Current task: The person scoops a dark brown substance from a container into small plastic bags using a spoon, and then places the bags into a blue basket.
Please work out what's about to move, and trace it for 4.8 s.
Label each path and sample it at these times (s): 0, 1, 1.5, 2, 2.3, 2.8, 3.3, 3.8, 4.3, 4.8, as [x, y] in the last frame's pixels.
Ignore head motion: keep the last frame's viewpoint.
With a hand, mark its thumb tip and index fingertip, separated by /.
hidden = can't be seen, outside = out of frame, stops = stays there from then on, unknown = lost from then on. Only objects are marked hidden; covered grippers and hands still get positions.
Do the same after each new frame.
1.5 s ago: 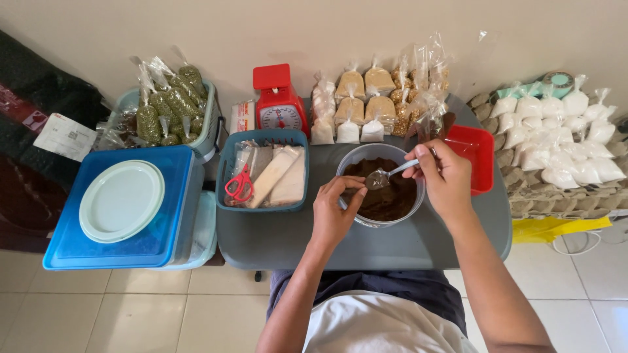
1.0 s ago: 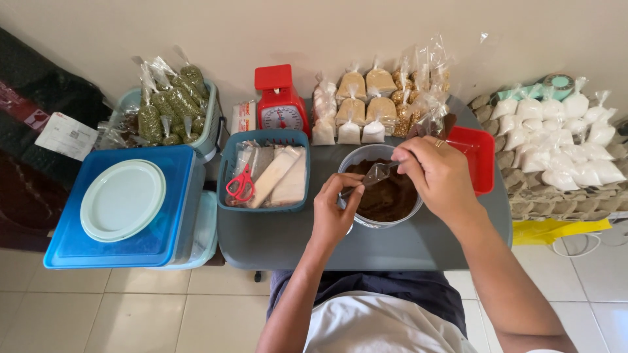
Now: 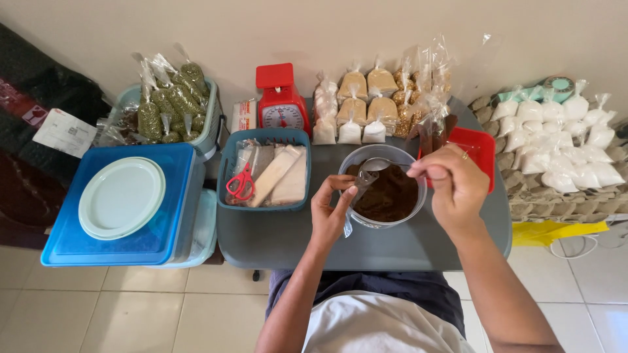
metal spoon: [394, 165] [401, 191] hidden hidden hidden [398, 193] [398, 193] hidden hidden hidden
small narrow clear plastic bag: [355, 196] [352, 194] [353, 196] [351, 197] [352, 195] [358, 186] [356, 192] [347, 204] stops
left hand: [355, 187]/[355, 187] [351, 190]/[351, 190] [355, 193]/[354, 194] [353, 194]/[352, 193] [358, 199]/[348, 189] [357, 205]/[342, 199] [334, 211]/[331, 203] [336, 194]/[339, 180] [358, 193]/[356, 181] [354, 191]/[351, 186]
right hand: [434, 168]/[415, 168] [413, 197]/[417, 197] [399, 197]/[403, 182] [376, 185]/[380, 185] [370, 179]/[375, 178] [383, 164]/[388, 160] [384, 164]/[389, 162] [362, 176]/[367, 172] [365, 181]/[371, 180] [367, 185]/[371, 181]

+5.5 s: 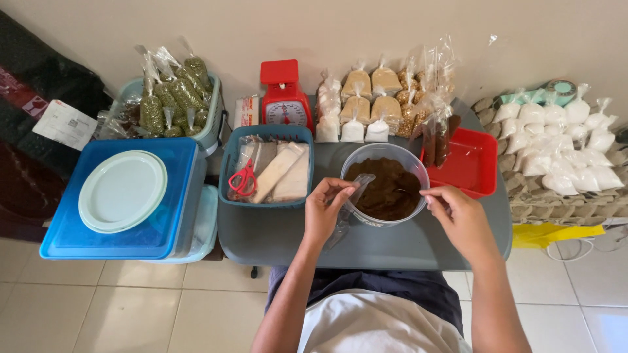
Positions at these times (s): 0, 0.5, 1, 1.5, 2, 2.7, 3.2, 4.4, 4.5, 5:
metal spoon: [413, 193] [407, 186] [405, 176] [404, 185] [400, 186] [393, 186] [392, 183] [415, 176] [427, 170] [418, 167]
small narrow clear plastic bag: [347, 205] [304, 196] [349, 198] [352, 195] [352, 196] [352, 196] [351, 196] [356, 192] stops
left hand: [355, 190]/[353, 185] [297, 183]/[298, 183] [353, 194]/[352, 189] [355, 193]/[354, 189] [354, 194]/[354, 190] [354, 193]/[353, 190] [354, 193]/[353, 190] [358, 190]/[356, 187] stops
right hand: [427, 200]/[422, 194] [411, 184]/[406, 183] [420, 174]/[414, 172] [414, 177]/[409, 178] [403, 175]/[397, 175] [396, 178]/[390, 179] [401, 175]/[395, 175] [453, 161]/[437, 163] [467, 156]/[449, 158] [458, 147]/[441, 152]

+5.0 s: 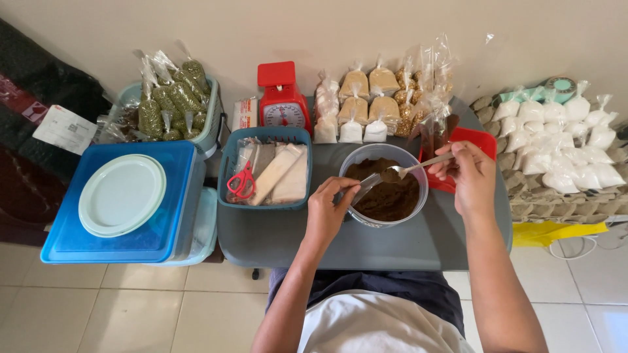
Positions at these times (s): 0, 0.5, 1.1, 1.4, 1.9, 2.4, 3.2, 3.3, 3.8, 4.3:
metal spoon: [415, 167] [418, 167] [419, 168] [417, 169] [411, 173] [401, 175] [403, 173] [403, 174] [400, 173] [396, 168]
small narrow clear plastic bag: [354, 191] [358, 192] [360, 192] [362, 192] [363, 194] [364, 193] [371, 199] [371, 200] [365, 197] [362, 192]
left hand: [358, 189]/[358, 186] [361, 191]/[364, 188] [371, 198]/[359, 197] [372, 196]/[361, 197] [375, 195]/[364, 197] [376, 194]/[369, 186] [376, 187]/[376, 180] [374, 186]/[374, 180] [370, 182]/[369, 177] [366, 176]/[364, 172]
right hand: [455, 145]/[439, 151] [460, 148]/[442, 153] [460, 148]/[443, 152] [455, 146]/[439, 153] [447, 147]/[431, 154] [431, 151]/[417, 160] [433, 151]/[419, 160] [428, 155]/[417, 162] [419, 165]/[409, 171] [421, 171]/[407, 174]

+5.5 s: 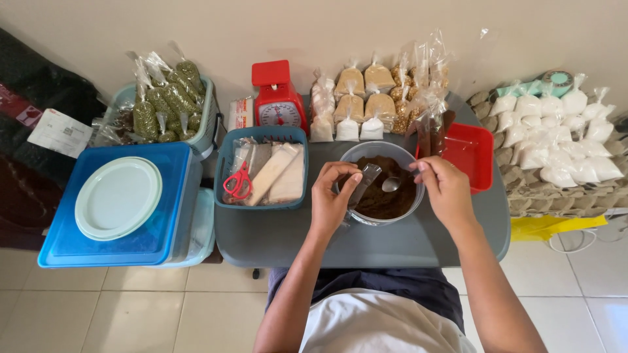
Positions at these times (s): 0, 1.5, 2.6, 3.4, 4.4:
metal spoon: [402, 178] [429, 161] [398, 167] [393, 162] [395, 161]
right hand: [419, 163]/[410, 166] [475, 137]/[455, 143] [428, 141]/[414, 152] [414, 153]/[405, 161] [426, 157]/[411, 162]

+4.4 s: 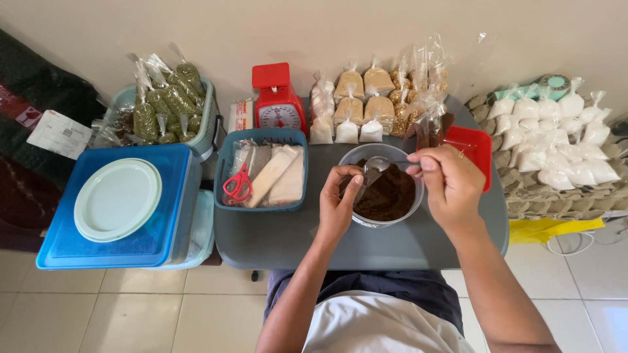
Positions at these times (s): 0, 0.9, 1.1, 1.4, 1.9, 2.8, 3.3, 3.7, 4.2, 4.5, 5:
metal spoon: [395, 163] [408, 166] [396, 180] [392, 182] [385, 187] [387, 188] [384, 190] [404, 182] [417, 162] [412, 163] [403, 165]
small narrow clear plastic bag: [358, 192] [350, 191] [346, 194] [346, 200] [332, 194] [350, 182] [352, 183] [358, 182] [363, 183] stops
left hand: [359, 177]/[360, 175] [346, 171]/[348, 171] [336, 172]/[339, 172] [334, 173]/[337, 171] [311, 169]/[317, 168] [346, 168]/[347, 169] [350, 170]/[350, 171] [356, 173]/[357, 175] [362, 175]/[364, 177] stops
right hand: [427, 158]/[411, 163] [437, 145]/[426, 151] [407, 162]/[402, 169] [405, 164]/[399, 170] [391, 175]/[390, 180] [395, 175]/[391, 179] [399, 176]/[390, 182] [439, 162]/[423, 166] [457, 139]/[440, 145] [449, 138]/[433, 145] [437, 139]/[422, 148]

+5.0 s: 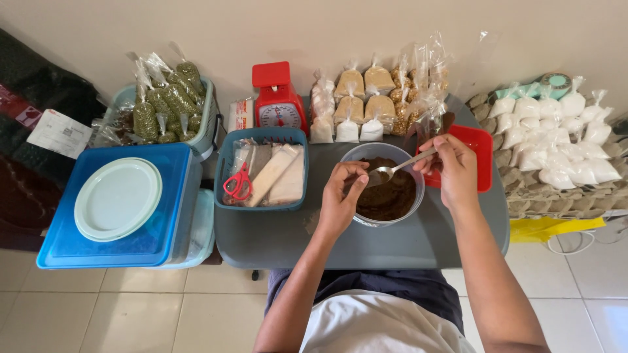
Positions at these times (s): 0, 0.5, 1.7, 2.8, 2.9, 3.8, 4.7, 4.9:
metal spoon: [403, 165] [400, 164] [397, 167] [393, 169] [393, 168] [427, 153] [393, 189] [393, 189]
left hand: [362, 174]/[366, 177] [372, 181]/[366, 174] [383, 187]/[371, 166] [361, 181]/[354, 165] [362, 179]/[354, 164] [356, 177]/[348, 164] [359, 181]/[352, 169] [358, 181]/[351, 169]
right hand: [437, 138]/[422, 147] [436, 138]/[420, 146] [420, 142]/[408, 154] [410, 163]/[401, 172] [412, 164]/[402, 170] [474, 143]/[451, 144] [395, 177]/[399, 168] [380, 180]/[384, 169]

